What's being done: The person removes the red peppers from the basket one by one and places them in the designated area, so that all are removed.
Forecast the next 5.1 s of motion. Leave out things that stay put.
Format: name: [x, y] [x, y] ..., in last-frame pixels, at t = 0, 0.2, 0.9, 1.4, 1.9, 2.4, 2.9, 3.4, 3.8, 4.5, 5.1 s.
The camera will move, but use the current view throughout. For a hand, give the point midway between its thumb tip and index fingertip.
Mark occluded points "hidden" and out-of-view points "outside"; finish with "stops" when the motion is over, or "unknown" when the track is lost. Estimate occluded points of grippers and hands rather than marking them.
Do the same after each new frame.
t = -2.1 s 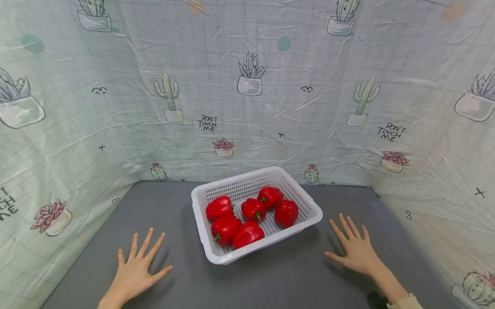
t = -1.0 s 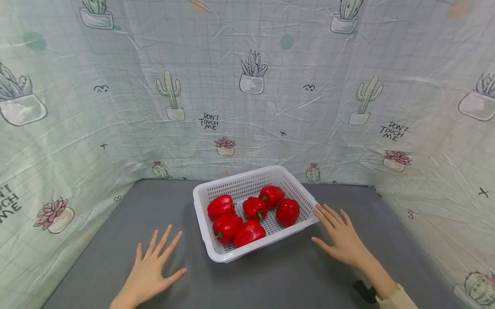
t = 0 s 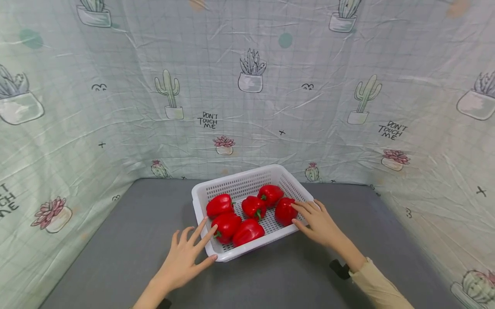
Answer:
red bell pepper: [285, 211] [285, 211] [285, 211] [285, 211] [283, 211] [284, 212] [285, 211] [285, 206] [291, 204] [295, 202] [306, 200]
right hand: [291, 215] [289, 212] [280, 207] [274, 209] [275, 213] [278, 215] [279, 213] [278, 210] [284, 206] [291, 203] [303, 201]

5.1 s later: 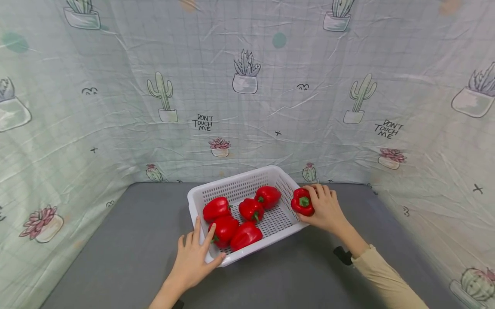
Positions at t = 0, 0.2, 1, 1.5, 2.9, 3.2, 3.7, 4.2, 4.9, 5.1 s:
red bell pepper: [303, 202] [309, 198] [326, 193] stops
right hand: [300, 202] [306, 198] [324, 192] [326, 193] [321, 190] [322, 192] [318, 193] [320, 194] [312, 187] [310, 186]

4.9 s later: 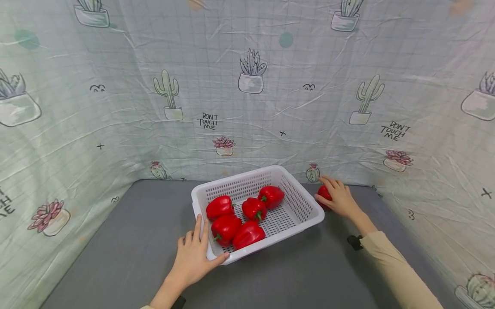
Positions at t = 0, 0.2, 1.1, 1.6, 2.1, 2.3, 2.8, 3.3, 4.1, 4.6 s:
right hand: [316, 188] [314, 186] [282, 173] [271, 174] [265, 178] [264, 182] [264, 191] [264, 199] stops

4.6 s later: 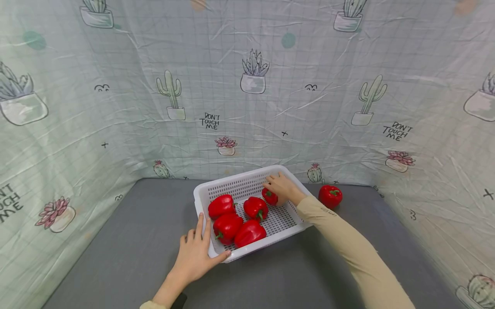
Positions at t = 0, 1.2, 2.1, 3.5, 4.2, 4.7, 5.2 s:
red bell pepper: [271, 195] [278, 194] [302, 201] [353, 194] stops
right hand: [267, 196] [274, 196] [298, 202] [353, 192] [358, 191] [353, 191] [352, 196]

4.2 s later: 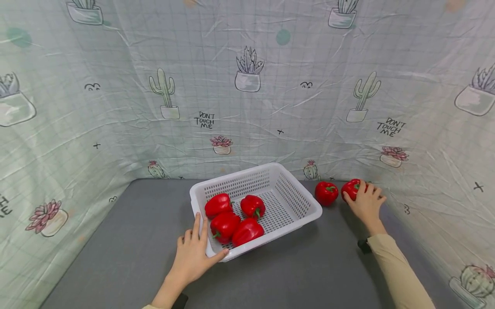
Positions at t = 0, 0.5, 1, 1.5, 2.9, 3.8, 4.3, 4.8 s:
right hand: [354, 187] [349, 187] [348, 193] [348, 194] [340, 189] [314, 194] [288, 205] [268, 211]

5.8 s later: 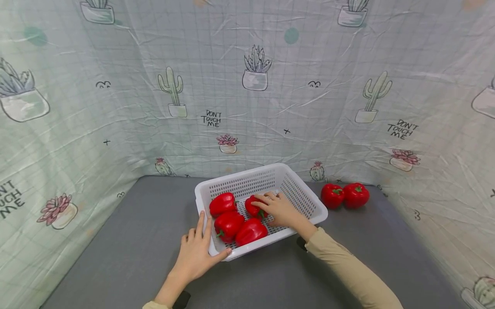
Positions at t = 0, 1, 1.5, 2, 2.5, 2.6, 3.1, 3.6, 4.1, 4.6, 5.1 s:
red bell pepper: [257, 207] [264, 211] [268, 213] [268, 212] [272, 208] [272, 207] [276, 208] [276, 208] [280, 207] [297, 211] [312, 210]
right hand: [258, 215] [264, 215] [264, 216] [263, 215] [266, 210] [267, 210] [270, 209] [272, 210] [276, 209] [291, 213] [308, 211]

